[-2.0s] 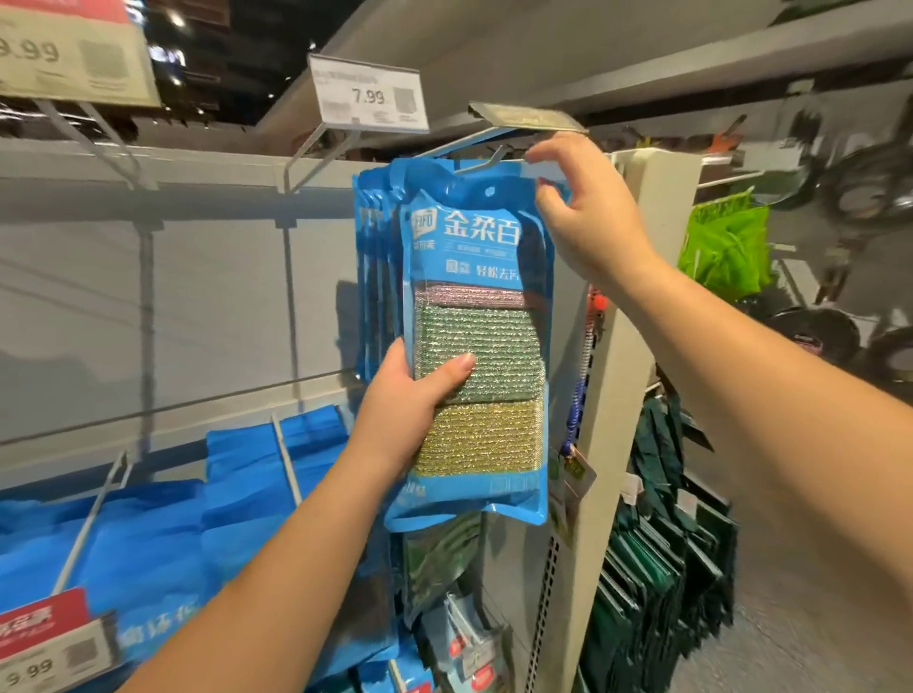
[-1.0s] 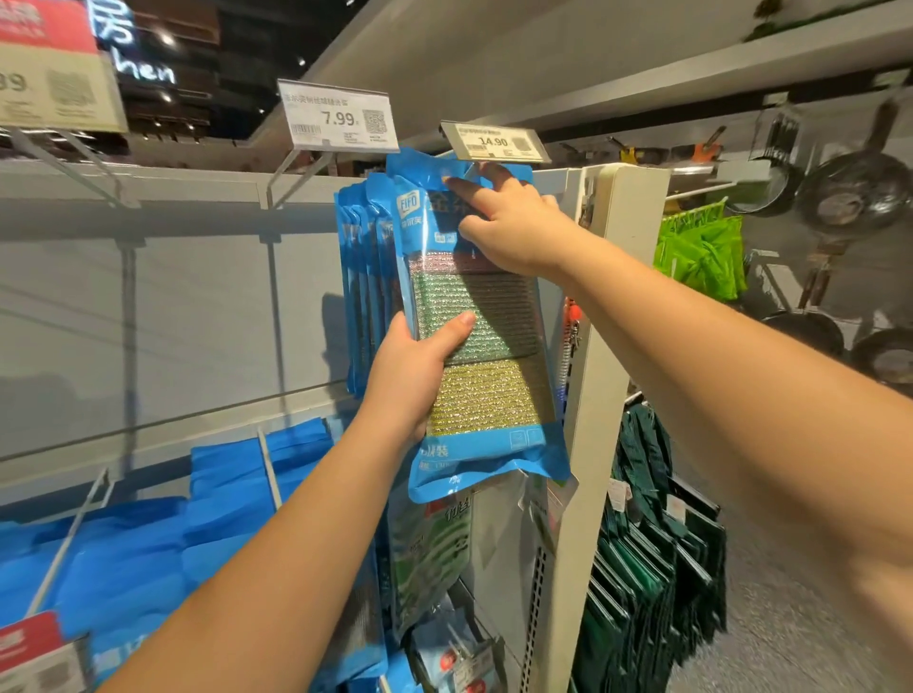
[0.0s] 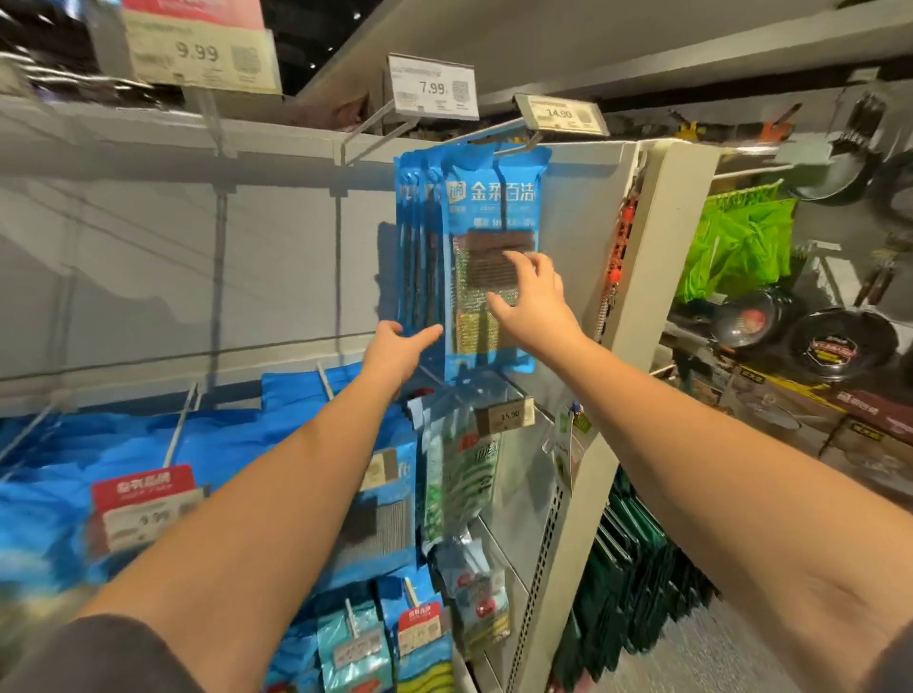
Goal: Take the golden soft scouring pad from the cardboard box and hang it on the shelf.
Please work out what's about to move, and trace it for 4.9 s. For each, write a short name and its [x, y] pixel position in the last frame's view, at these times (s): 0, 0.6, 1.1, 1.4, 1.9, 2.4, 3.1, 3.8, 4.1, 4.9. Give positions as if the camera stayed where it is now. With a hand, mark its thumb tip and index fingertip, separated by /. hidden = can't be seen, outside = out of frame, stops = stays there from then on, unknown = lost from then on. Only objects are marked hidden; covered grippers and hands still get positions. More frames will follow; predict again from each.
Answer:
left hand: [441, 322]/[403, 331] outside unknown
right hand: [490, 293]/[507, 255] outside unknown

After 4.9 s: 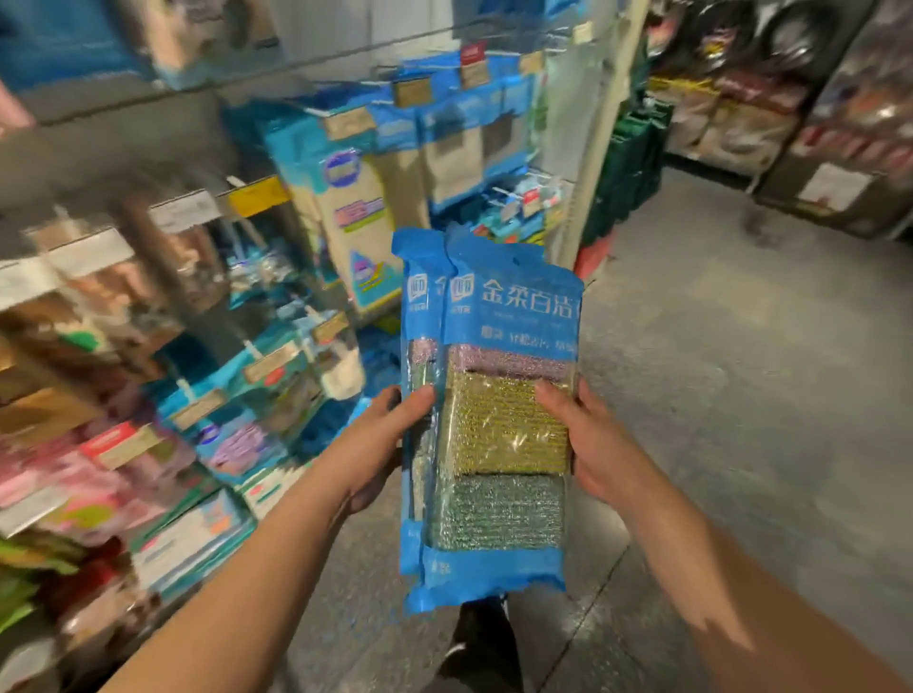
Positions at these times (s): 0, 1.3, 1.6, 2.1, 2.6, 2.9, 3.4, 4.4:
blue scouring pad pack: [504, 421] [679, 72] [660, 31] outside outside outside stops
blue scouring pad pack: [419, 386] [652, 38] [628, 9] outside outside stops
left hand: [438, 395]/[437, 391] [673, 67]/[652, 49] [660, 24]/[623, 16] outside outside outside outside outside
right hand: [529, 393]/[530, 370] outside outside outside outside outside outside outside

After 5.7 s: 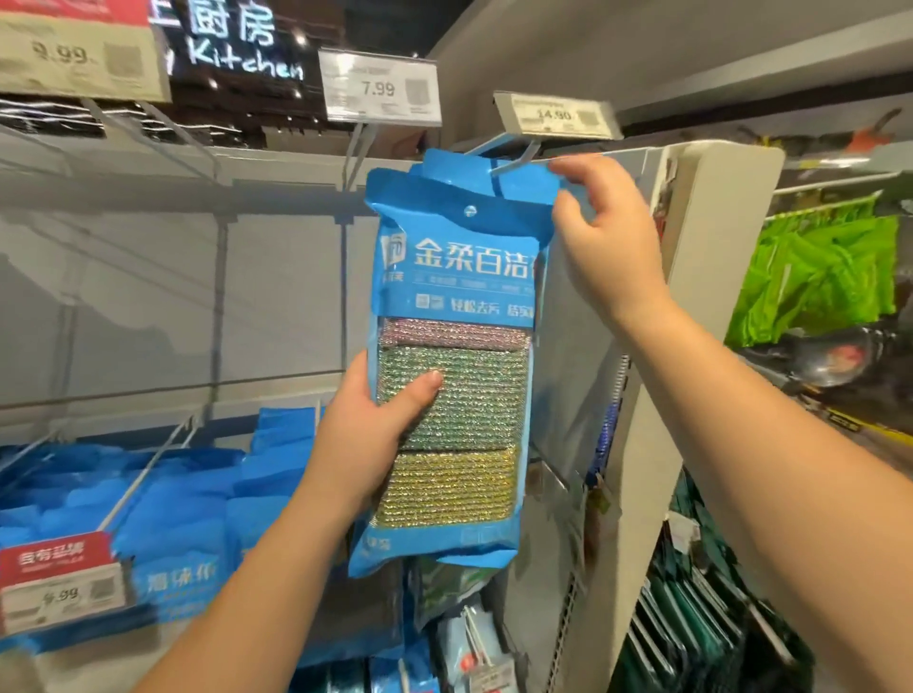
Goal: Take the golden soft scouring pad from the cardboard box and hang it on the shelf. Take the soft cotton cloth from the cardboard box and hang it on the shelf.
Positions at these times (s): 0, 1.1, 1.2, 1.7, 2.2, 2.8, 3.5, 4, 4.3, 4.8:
blue scouring pad pack: [454, 372] [524, 321] [528, 323] [528, 315] [502, 316] [502, 306] stops
14.90 price tag holder: [556, 116] [555, 71] [555, 72] [553, 71] [554, 70] [558, 128] hidden hidden hidden hidden
left hand: [441, 374]/[415, 353] [519, 280]/[497, 276] [521, 283]/[498, 276] [521, 265]/[495, 265] [494, 280]/[468, 277] [437, 401]/[397, 405] unknown
right hand: [565, 196]/[551, 167] [551, 168]/[537, 136] [551, 170]/[538, 133] [545, 172]/[541, 134] [539, 182]/[545, 135] [538, 411]/[538, 358] unknown

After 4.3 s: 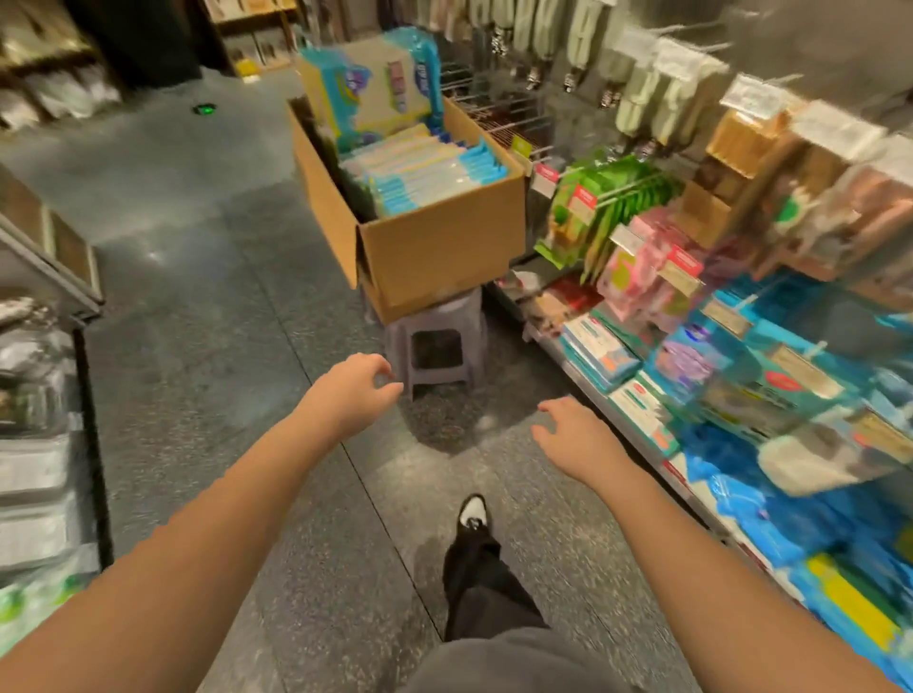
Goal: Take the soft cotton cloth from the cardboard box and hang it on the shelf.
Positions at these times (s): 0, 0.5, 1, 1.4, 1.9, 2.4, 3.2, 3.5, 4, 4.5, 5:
teal cotton cloth pack: [382, 93] [382, 93] [382, 93] [383, 93] [410, 99] [392, 94] [619, 234] [798, 426] outside hidden hidden
teal cotton cloth pack: hidden hidden hidden [369, 46] [393, 59] [378, 43] [571, 135] [777, 273] outside hidden hidden
teal cotton cloth pack: hidden hidden hidden [366, 39] [388, 53] [374, 35] hidden hidden hidden hidden hidden
left hand: [401, 380]/[388, 369] [335, 185]/[329, 187] [320, 63]/[320, 66] [355, 58]/[347, 57] [371, 83]/[364, 67] [361, 68]/[356, 58] [511, 186]/[537, 183] [668, 337]/[714, 341] outside unknown
right hand: [535, 422]/[539, 400] [423, 226]/[428, 221] [374, 124]/[382, 126] [377, 88]/[374, 92] [376, 95]/[369, 108] [392, 105]/[398, 128] [602, 217]/[618, 237] [813, 436]/[816, 428] outside unknown

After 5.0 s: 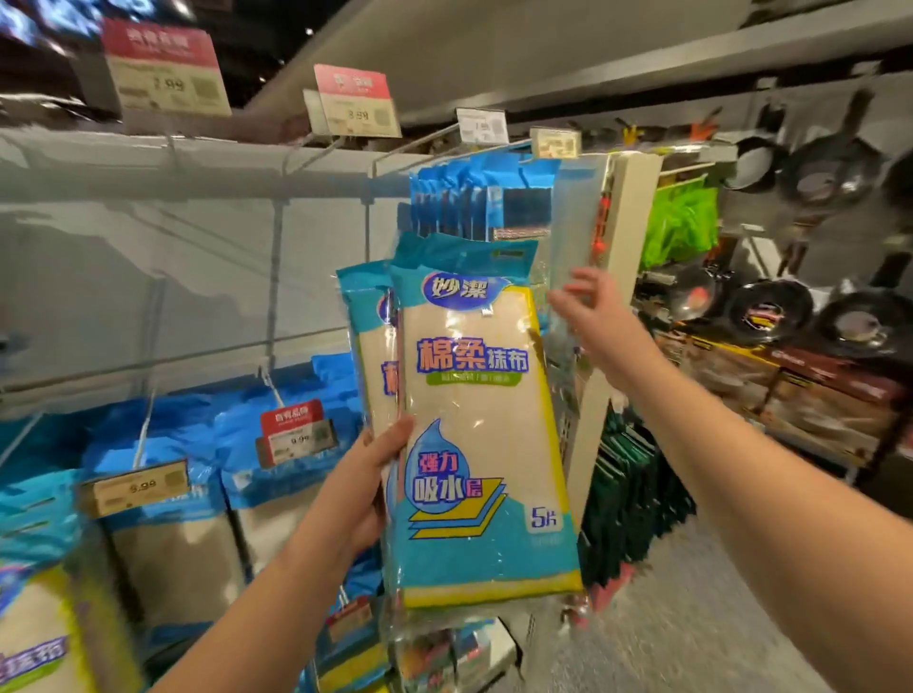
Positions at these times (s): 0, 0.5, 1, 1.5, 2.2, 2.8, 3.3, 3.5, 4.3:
teal cotton cloth pack: [478, 421] [467, 317] [469, 285] [460, 273] [455, 279] [442, 264] [426, 258] [428, 257] [444, 175]
teal cotton cloth pack: [371, 364] [394, 279] [399, 253] [401, 245] [394, 246] [366, 318] [343, 328] [360, 325] [426, 319]
left hand: [415, 422]/[424, 422] [431, 319]/[419, 320] [437, 299]/[424, 292] [436, 286]/[422, 286] [428, 278]/[424, 287] [367, 305]/[352, 312] [328, 330]/[318, 325] [344, 327]/[334, 320] [410, 325]/[402, 322]
right hand: [542, 292]/[561, 277] [495, 173]/[499, 178] [490, 142]/[497, 154] [490, 136]/[495, 151] [484, 160]/[505, 159] [440, 249]/[464, 216] [453, 261]/[456, 232] [450, 260]/[455, 238] [449, 209]/[450, 188]

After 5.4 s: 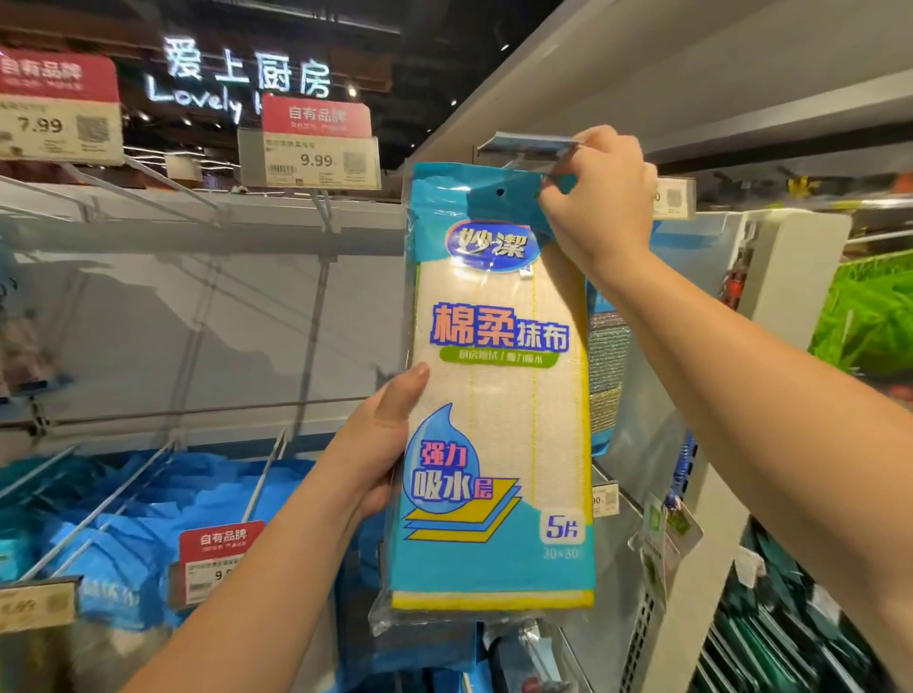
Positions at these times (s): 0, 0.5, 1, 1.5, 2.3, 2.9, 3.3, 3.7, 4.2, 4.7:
teal cotton cloth pack: [494, 389] [493, 392] [479, 361] [462, 347] [460, 222] hidden hidden hidden hidden hidden
teal cotton cloth pack: hidden hidden [398, 300] [335, 409] [392, 427] [488, 374] [488, 370] [487, 367] [473, 348] [460, 330]
white 7.99 price tag holder: [528, 146] [523, 162] [521, 174] [521, 174] [521, 174] [530, 149] [530, 141] [527, 155] [518, 174] [518, 174]
left hand: [441, 368]/[456, 384] [432, 360]/[450, 373] [435, 338]/[444, 354] [319, 388]/[318, 399] [346, 426]/[354, 423] [448, 372]/[450, 371] [447, 356]/[452, 359] [449, 349]/[452, 355] [445, 335]/[443, 348] [430, 345]/[419, 364]
right hand: [550, 171]/[557, 164] [547, 193]/[555, 166] [466, 319]/[501, 287] [448, 334]/[487, 316] [499, 260]/[495, 245] [536, 212]/[524, 183] [523, 203]/[523, 179] [526, 211]/[530, 198] [474, 382]/[512, 332] [463, 389]/[485, 346]

